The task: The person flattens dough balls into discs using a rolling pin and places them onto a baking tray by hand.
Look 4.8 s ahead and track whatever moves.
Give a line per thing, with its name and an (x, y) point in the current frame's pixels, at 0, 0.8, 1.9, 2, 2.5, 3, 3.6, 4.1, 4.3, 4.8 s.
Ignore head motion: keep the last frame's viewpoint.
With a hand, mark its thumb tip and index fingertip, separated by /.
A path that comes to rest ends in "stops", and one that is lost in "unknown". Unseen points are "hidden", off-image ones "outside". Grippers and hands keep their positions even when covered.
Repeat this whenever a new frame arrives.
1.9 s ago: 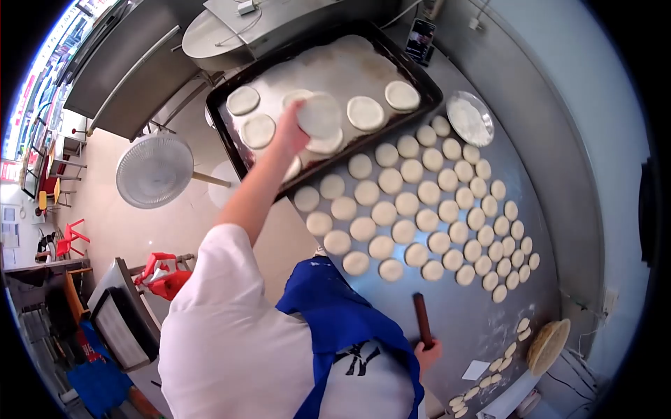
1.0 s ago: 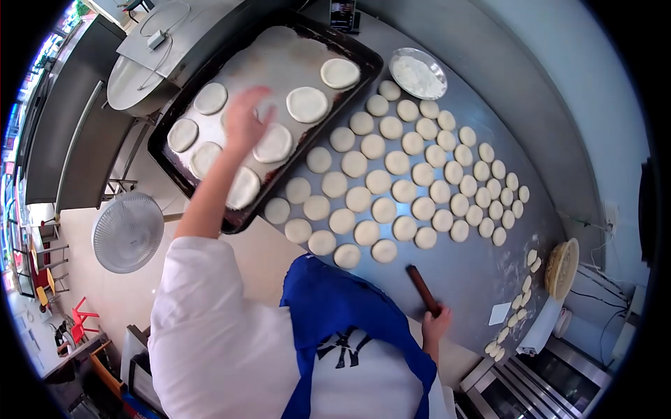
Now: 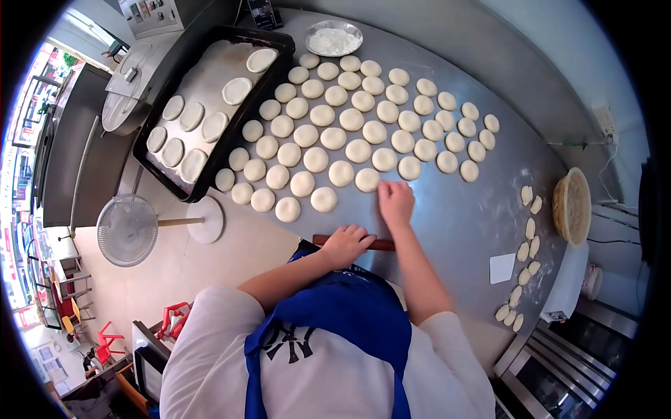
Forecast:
brown wooden rolling pin: (362, 243) (376, 211) (390, 214) (406, 239) (398, 263) (392, 266) (397, 236) (397, 235) (388, 252) (388, 253)
round white dough piece: (367, 180) hidden hidden (392, 253) (398, 252) (402, 252) (390, 239) (391, 238) (388, 239) (394, 238)
left hand: (364, 252)/(372, 239) (376, 225)/(379, 203) (366, 232)/(373, 214) (378, 243)/(390, 228) (365, 263)/(385, 241) (404, 250)/(410, 239) (387, 230)/(392, 201) (386, 231)/(396, 197) (359, 263)/(378, 236) (396, 238)/(396, 220)
right hand: (382, 185)/(389, 186) (379, 241)/(387, 243) (384, 225)/(406, 207) (390, 245)/(404, 232) (397, 280)/(416, 263) (397, 279)/(414, 265) (410, 248)/(415, 240) (412, 237)/(430, 222) (397, 269)/(413, 253) (393, 272)/(408, 256)

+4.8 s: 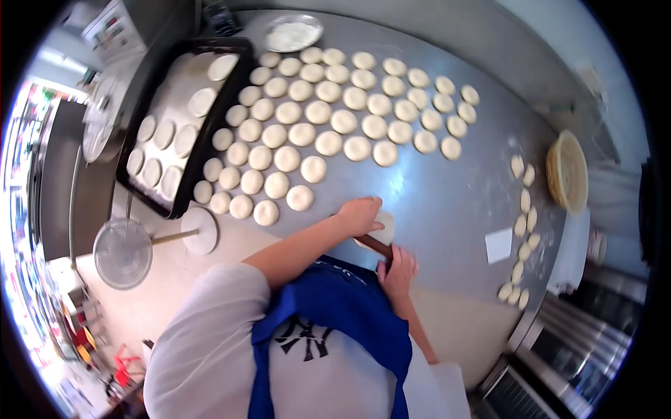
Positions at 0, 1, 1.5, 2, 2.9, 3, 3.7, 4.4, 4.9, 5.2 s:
brown wooden rolling pin: (373, 244) (376, 228) (379, 240) (376, 238) (350, 197) (354, 195) (349, 194) (376, 227) (378, 218) (369, 239)
round white dough piece: (377, 228) (184, 94) stops
round white dough piece: (300, 198) (300, 198) (300, 198) (300, 198) (374, 234) (373, 234) (366, 235) (374, 230) stops
left hand: (379, 228)/(377, 209) (169, 88)/(179, 86) (189, 88)/(181, 78) (359, 249)/(365, 240) (338, 214)/(341, 195) (340, 212)/(344, 192) (334, 211)/(335, 193) (367, 225)/(369, 194) (368, 209)/(378, 185) (380, 220)/(382, 209)
right hand: (382, 263)/(394, 246) (383, 256)/(392, 246) (391, 265)/(397, 255) (367, 221)/(370, 210) (371, 223)/(376, 219) (362, 223)/(368, 225) (354, 208)/(370, 190) (392, 221)/(403, 216) (396, 212)/(412, 196) (377, 254)/(392, 235)

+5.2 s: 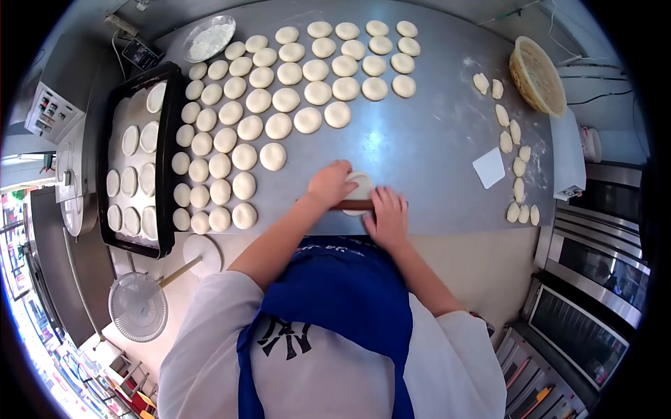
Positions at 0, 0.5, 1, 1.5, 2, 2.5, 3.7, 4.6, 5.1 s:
brown wooden rolling pin: (351, 204) (351, 227) (318, 185) (319, 183) (334, 216) (329, 198) (336, 202) (348, 190) (328, 193)
round white dough piece: (356, 193) (330, 203) (320, 192) (320, 189) (329, 193) (327, 194) (151, 154) (114, 145) (114, 145)
left hand: (355, 182)/(353, 170) (353, 186)/(351, 173) (309, 187)/(289, 156) (309, 189)/(300, 160) (333, 195)/(323, 190) (313, 215)/(298, 183) (135, 158)/(140, 152) (116, 130)/(106, 124) (341, 199)/(347, 186)
right hand: (365, 217)/(372, 193) (376, 226)/(377, 219) (331, 183)/(335, 155) (336, 181)/(340, 151) (356, 214)/(357, 201) (355, 204)/(354, 189) (359, 213)/(361, 199) (366, 213)/(369, 200) (368, 177)/(372, 166)

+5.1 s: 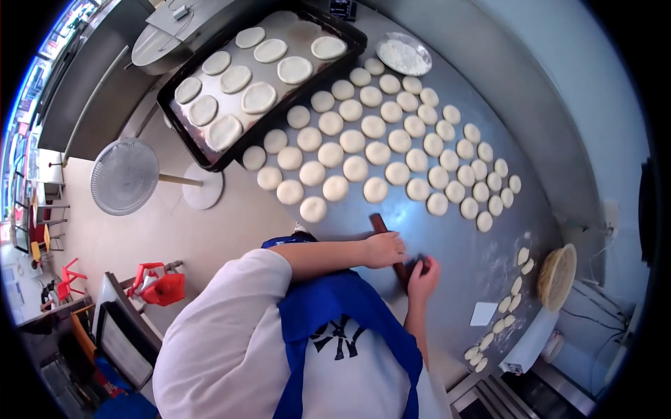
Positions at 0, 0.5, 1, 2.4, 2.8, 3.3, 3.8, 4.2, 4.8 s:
brown wooden rolling pin: (392, 251) (366, 257) (381, 221) (389, 248) (381, 258) (378, 267) (373, 276) (362, 224) (398, 250)
round white dough piece: (375, 190) (372, 187) (389, 258) (392, 255) (391, 256) (393, 258) (385, 256) (375, 254) (386, 255)
left hand: (397, 264)/(409, 259) (367, 265)/(372, 255) (381, 231)/(391, 214) (385, 248)/(398, 221) (367, 264)/(387, 245) (392, 256)/(393, 247) (393, 263)/(404, 235) (348, 239)/(342, 230) (403, 242)/(416, 209)
right hand: (420, 262)/(428, 257) (371, 187)/(382, 184) (393, 243)/(396, 245) (416, 253)/(423, 254) (390, 277)/(408, 265) (385, 286)/(400, 276) (395, 290)/(401, 285) (365, 244)/(378, 232) (416, 255)/(427, 253)

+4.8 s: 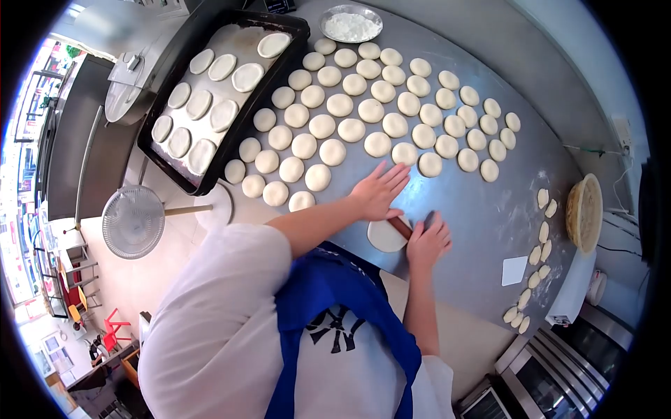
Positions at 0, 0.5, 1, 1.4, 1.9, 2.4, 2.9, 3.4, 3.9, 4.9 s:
brown wooden rolling pin: (398, 224) (403, 214) (383, 255) (389, 232) (398, 229) (389, 236) (387, 222) (367, 202) (376, 196) (387, 240)
round white dough piece: (388, 231) (390, 230) (391, 238) (275, 65) (253, 36) stops
round white dough piece: (430, 164) (430, 164) (430, 164) (430, 164) (430, 164) (430, 164) (431, 165) (392, 233) stops
left hand: (401, 214)/(406, 176) (401, 197)/(410, 171) (391, 237)/(386, 229) (256, 56)/(266, 55) (246, 24)/(249, 29) (305, 71)/(312, 51) (377, 232)/(390, 216) (361, 215)/(364, 195) (368, 207)/(374, 187) (375, 244)/(385, 213)
right hand: (419, 225)/(432, 219) (422, 208)/(442, 194) (400, 261)/(407, 252) (405, 251)/(413, 242) (400, 256)/(410, 251) (403, 261)/(410, 251) (434, 170)/(446, 170) (393, 227)/(395, 217) (372, 228)/(384, 216) (403, 248)/(411, 247)

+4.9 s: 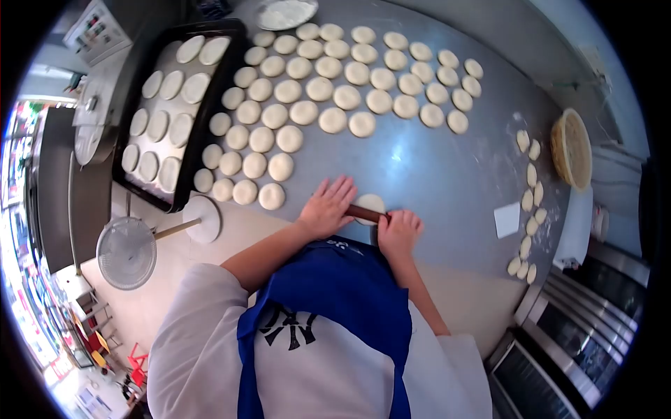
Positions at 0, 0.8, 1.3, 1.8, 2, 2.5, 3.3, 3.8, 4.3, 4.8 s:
brown wooden rolling pin: (363, 214) (361, 197) (357, 232) (367, 196) (371, 186) (368, 180) (359, 214) (383, 203) (400, 202) (396, 180)
round white dough piece: (368, 209) (369, 209) (365, 197) (365, 197) (367, 195) (366, 198) (186, 101) (167, 50) (159, 48) (141, 58)
left hand: (351, 220)/(353, 187) (370, 192)/(377, 179) (354, 202)/(348, 180) (348, 196)/(349, 164) (353, 179)/(353, 144) (362, 170)/(371, 156) (185, 98)/(191, 96) (160, 45)/(170, 43) (166, 44)/(160, 39) (164, 151)/(158, 138)
right hand: (382, 218)/(390, 215) (385, 193)/(395, 175) (384, 238)/(387, 229) (384, 197)/(402, 180) (389, 184)/(407, 165) (393, 169)/(408, 150) (387, 225)/(389, 213) (391, 233)/(398, 221) (388, 236)/(400, 229) (383, 210)/(409, 200)

